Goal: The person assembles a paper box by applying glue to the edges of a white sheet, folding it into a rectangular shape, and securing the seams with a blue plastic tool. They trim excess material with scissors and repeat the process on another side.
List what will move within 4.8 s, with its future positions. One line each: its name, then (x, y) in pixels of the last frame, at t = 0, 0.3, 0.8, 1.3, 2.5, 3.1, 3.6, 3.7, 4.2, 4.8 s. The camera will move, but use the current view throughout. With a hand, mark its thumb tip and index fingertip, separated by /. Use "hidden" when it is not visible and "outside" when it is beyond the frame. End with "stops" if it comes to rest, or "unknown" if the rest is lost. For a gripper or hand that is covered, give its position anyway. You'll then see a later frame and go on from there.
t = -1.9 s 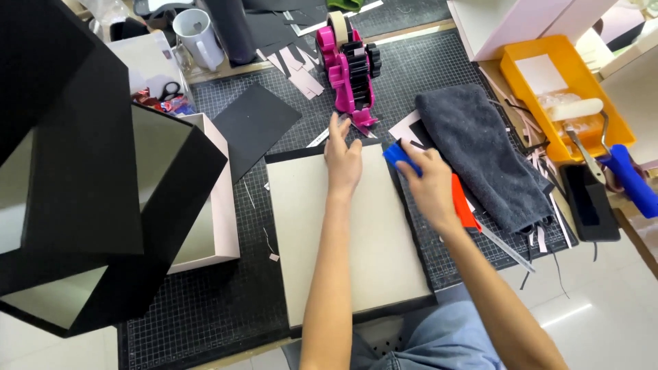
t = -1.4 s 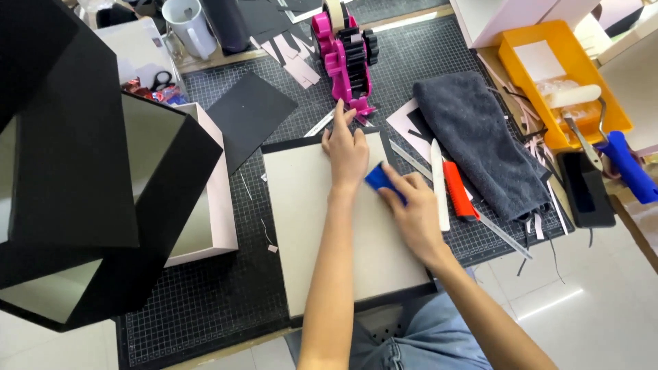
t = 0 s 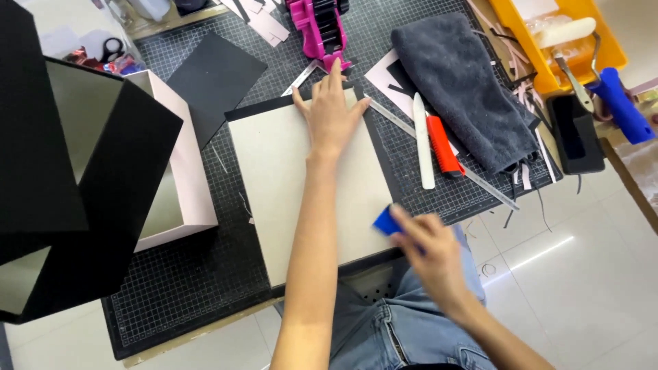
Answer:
blue plastic squeegee: (391, 222) (470, 202) (435, 189) (378, 94) (379, 90) (360, 98) (373, 179) (371, 169) (388, 179) (407, 226)
left hand: (371, 100)/(337, 59) (374, 89)/(340, 59) (359, 83)/(344, 57) (348, 83)/(341, 41) (331, 44)/(328, 27) (332, 45)/(322, 27) (335, 47)/(330, 30) (337, 48)/(332, 31) (367, 82)/(345, 43) (370, 87)/(350, 42)
right hand: (399, 235)/(400, 207) (466, 211)/(475, 177) (439, 193)/(436, 176) (372, 97)/(372, 75) (374, 88)/(376, 63) (366, 94)/(356, 77) (386, 165)/(367, 161) (387, 160)/(372, 157) (398, 176)/(389, 159) (417, 218)/(409, 206)

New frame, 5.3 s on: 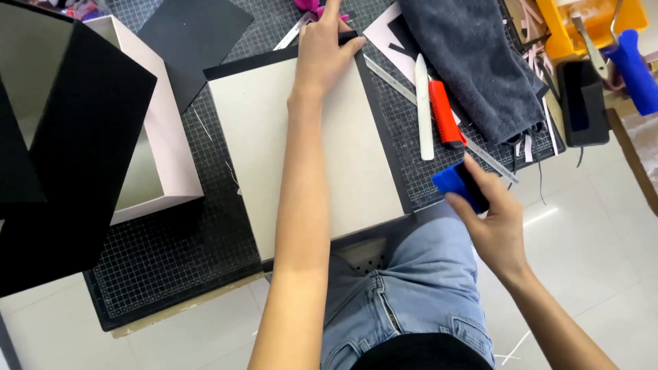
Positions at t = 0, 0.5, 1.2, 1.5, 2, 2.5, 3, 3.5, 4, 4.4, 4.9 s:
blue plastic squeegee: (460, 186) (420, 202) (421, 215) (440, 216) (440, 215) (417, 218) (460, 178) (434, 176) (431, 176) (427, 177) (415, 138)
left hand: (364, 42)/outside (363, 41)/(348, 31) (363, 41)/(350, 25) (363, 41)/(348, 39) (362, 41)/(349, 40) (361, 41)/(349, 35) (362, 41)/(349, 29) (362, 40)/(349, 32) (362, 40)/(349, 30) (361, 41)/(349, 30) (360, 40)/(350, 9)
right hand: (448, 200)/(465, 160) (429, 209)/(423, 176) (430, 224)/(419, 202) (447, 223)/(428, 223) (445, 226)/(426, 222) (420, 234)/(396, 225) (460, 182)/(456, 189) (426, 180)/(433, 168) (421, 182)/(434, 165) (416, 185)/(435, 162) (403, 145)/(422, 125)

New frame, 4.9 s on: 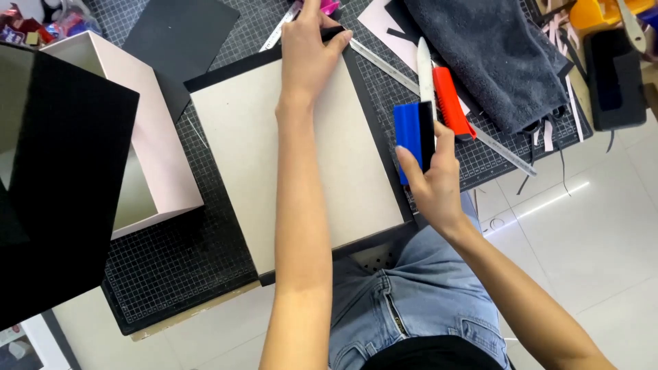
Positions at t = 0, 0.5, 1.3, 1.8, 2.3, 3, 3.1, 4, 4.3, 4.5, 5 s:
blue plastic squeegee: (414, 141) (391, 84) outside outside (411, 182) (347, 27) (362, 89) (338, 48) (341, 35) (356, 115) (426, 150)
cardboard panel with black paper edges: (299, 152) (300, 158) (307, 164) (307, 165) (308, 162) (303, 163) (303, 161) (301, 163) (302, 169) (301, 159) (309, 180)
left hand: (350, 33)/outside (349, 35)/outside (337, 27)/outside (337, 25)/outside (341, 22)/outside outside outside outside outside outside (345, 20)/outside
right hand: (401, 150)/(421, 126) (378, 92)/(398, 67) (342, 1)/outside outside (428, 179)/(415, 160) (343, 36)/(348, 22) (362, 96)/(363, 77) (336, 53)/(348, 48) (330, 32)/(333, 14) (364, 116)/(354, 98) (425, 152)/(426, 124)

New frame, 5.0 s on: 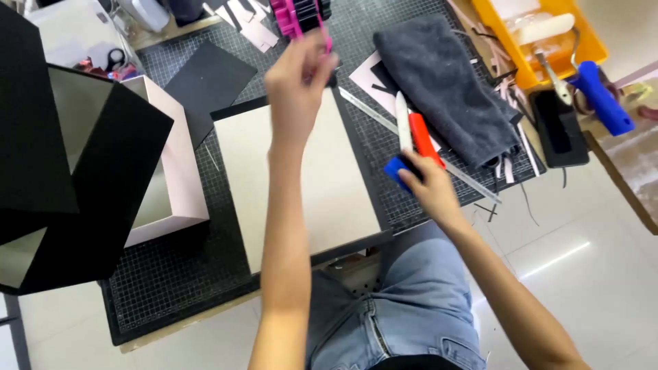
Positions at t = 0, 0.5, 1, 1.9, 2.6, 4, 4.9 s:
dark gray towel: (444, 89) (444, 89) (442, 87) (439, 46) stops
large black-handled scissors: hidden hidden hidden (463, 124) (453, 244) (431, 217) (304, 208)
left hand: (333, 65)/(326, 47) (363, 264)/(364, 244) (361, 250)/(362, 243) (364, 241)/(361, 241) (366, 233)/(355, 243) (367, 232)/(353, 239) (364, 237)/(348, 212)
right hand: (402, 173)/(402, 151) (463, 147)/(460, 136) (486, 155)/(486, 123) (479, 149)/(475, 127) (438, 287)/(447, 240) (427, 249)/(426, 206) (326, 187)/(276, 215)

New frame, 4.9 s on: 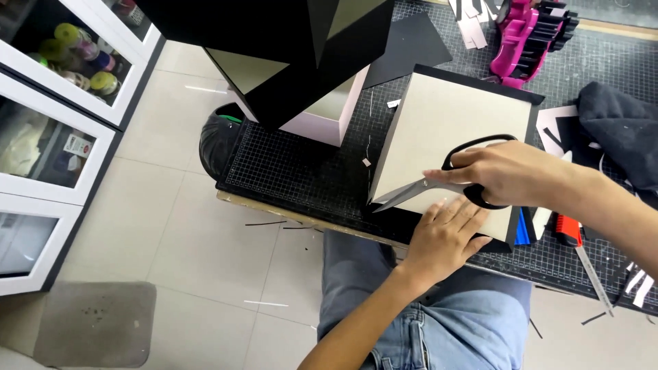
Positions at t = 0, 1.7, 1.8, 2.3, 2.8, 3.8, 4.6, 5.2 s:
cardboard panel with black paper edges: (458, 154) (439, 182) (437, 206) (379, 228) (484, 165) (483, 159) (475, 157) (470, 155)
large black-handled scissors: (452, 181) hidden (515, 280) (539, 265) (550, 292) (545, 281) (546, 233) (467, 185)
left hand: (489, 238)/(487, 209) (454, 97)/(449, 96) (423, 117)/(418, 116) (308, 261)/(304, 275) (463, 244)/(468, 254) (513, 233)/(501, 234) (516, 232)/(517, 206) (514, 232)/(514, 212)

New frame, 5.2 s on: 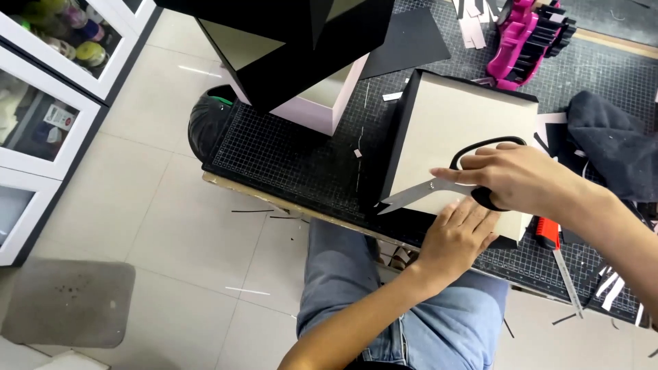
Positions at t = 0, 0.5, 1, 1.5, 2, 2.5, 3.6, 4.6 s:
cardboard panel with black paper edges: (461, 152) (461, 150) (461, 160) (473, 166) (462, 175) (481, 165) (474, 157) (465, 160)
large black-handled scissors: (455, 182) (456, 182) (522, 158) (585, 237) stops
left hand: (498, 230)/(499, 211) (496, 230)/(500, 209) (465, 238)/(481, 223) (442, 233)/(452, 234) (458, 261)/(526, 243) (550, 265)/(563, 226) (528, 229)/(578, 208) (520, 238)/(563, 215)
right hand: (493, 177)/(433, 168) (498, 175)/(433, 168) (543, 207)/(532, 141) (584, 259)/(593, 241) outside outside outside outside

